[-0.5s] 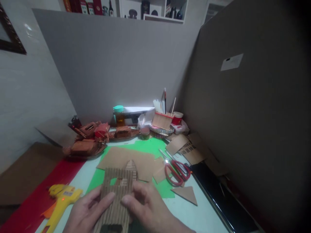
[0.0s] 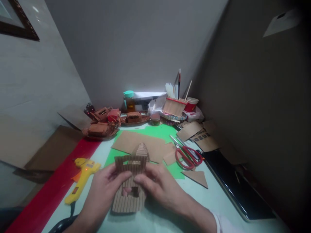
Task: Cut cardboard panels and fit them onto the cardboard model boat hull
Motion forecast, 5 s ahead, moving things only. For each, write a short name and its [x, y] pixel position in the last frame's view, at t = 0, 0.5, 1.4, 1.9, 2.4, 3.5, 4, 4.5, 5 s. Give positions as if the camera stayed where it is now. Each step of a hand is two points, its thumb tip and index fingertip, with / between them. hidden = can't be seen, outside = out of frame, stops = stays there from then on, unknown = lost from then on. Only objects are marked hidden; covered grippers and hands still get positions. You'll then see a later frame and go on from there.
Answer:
cardboard panel with window cutouts: [130, 177] [132, 175] [142, 177] [150, 183] [165, 195] [177, 194] [177, 195] [179, 195] [181, 195]
left hand: [135, 170]/[132, 169] [134, 174]/[133, 177] [142, 199]/[140, 156] [148, 196]/[149, 165] [154, 215]/[155, 173] [163, 205]/[169, 174] [165, 207]/[169, 173] [168, 212]/[173, 180] [166, 209]/[171, 181]
right hand: [133, 175]/[128, 182] [139, 174]/[130, 181] [152, 172]/[138, 163] [156, 204]/[151, 166] [170, 212]/[161, 177] [178, 218]/[172, 180] [178, 216]/[173, 181] [179, 220]/[175, 173] [193, 219]/[187, 166]

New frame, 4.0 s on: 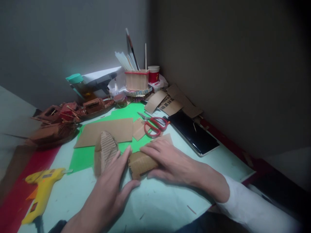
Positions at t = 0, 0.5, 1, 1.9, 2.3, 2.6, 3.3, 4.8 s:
cardboard panel with window cutouts: [144, 163] [145, 162] [145, 162] [144, 173] [145, 177] [140, 185] [135, 183] [135, 196]
left hand: [136, 177]/[131, 148] [138, 180]/[137, 153] [136, 179]/[136, 154] [133, 198]/[117, 159] [114, 188]/[115, 174] [111, 191]/[122, 189] [114, 190]/[123, 192] [131, 176]/[134, 182]
right hand: [146, 180]/[139, 153] [147, 182]/[139, 146] [155, 176]/[146, 134] [154, 183]/[139, 149] [155, 190]/[138, 153] [150, 198]/[134, 161] [143, 205]/[129, 165] [140, 171]/[134, 170]

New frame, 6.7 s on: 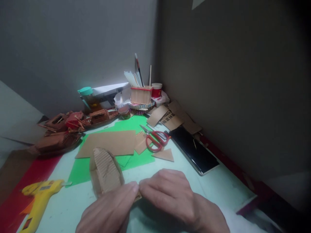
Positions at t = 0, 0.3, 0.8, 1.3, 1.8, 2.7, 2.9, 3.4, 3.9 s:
cardboard panel with window cutouts: [138, 196] [140, 190] [145, 186] [147, 190] [140, 178] stops
right hand: [151, 196]/[140, 192] [157, 184]/[144, 174] [159, 176]/[144, 170] [145, 231]/[138, 159] [146, 198]/[134, 164] [138, 200]/[138, 157] [138, 205]/[136, 161] [148, 202]/[142, 165] [144, 196]/[141, 171]

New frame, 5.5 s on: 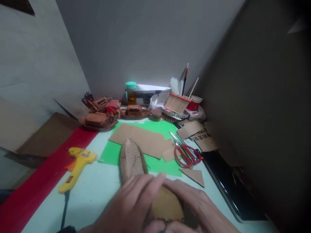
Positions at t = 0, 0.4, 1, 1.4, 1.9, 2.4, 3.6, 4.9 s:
cardboard panel with window cutouts: [165, 204] [141, 170] [141, 165] [137, 168] [138, 167] [139, 165] [142, 169] [145, 168]
cardboard model boat hull: [133, 166] [133, 165] [136, 163] [136, 163] [137, 162] [137, 162] [136, 167] [141, 172]
left hand: [162, 214]/[167, 176] [124, 156]/[120, 145] [129, 163]/[124, 147] [131, 164]/[126, 148] [130, 157]/[126, 147] [133, 162]/[131, 146] [132, 167]/[135, 170] [133, 178]/[144, 163]
right hand: [167, 231]/[159, 184] [142, 171]/[147, 154] [140, 170]/[146, 151] [129, 178]/[141, 151] [132, 177]/[144, 149] [137, 177]/[142, 149] [145, 183]/[141, 153] [159, 166]/[149, 161]

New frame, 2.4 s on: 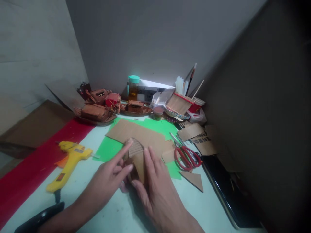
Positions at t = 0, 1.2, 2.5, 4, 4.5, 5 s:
cardboard panel with window cutouts: [139, 166] [141, 170] [144, 169] [142, 170] [142, 172] [143, 167]
cardboard model boat hull: [136, 161] [134, 167] [139, 173] [138, 172] [139, 175] [142, 173]
left hand: [132, 162]/[130, 144] [130, 167]/[133, 170] [130, 179]/[144, 163] [129, 180]/[142, 158] [129, 178]/[141, 157] [128, 177]/[132, 148]
right hand: [135, 178]/[144, 148] [144, 186]/[141, 153] [160, 168]/[150, 162] [143, 188]/[147, 157] [141, 192]/[145, 159] [174, 164]/[172, 147]

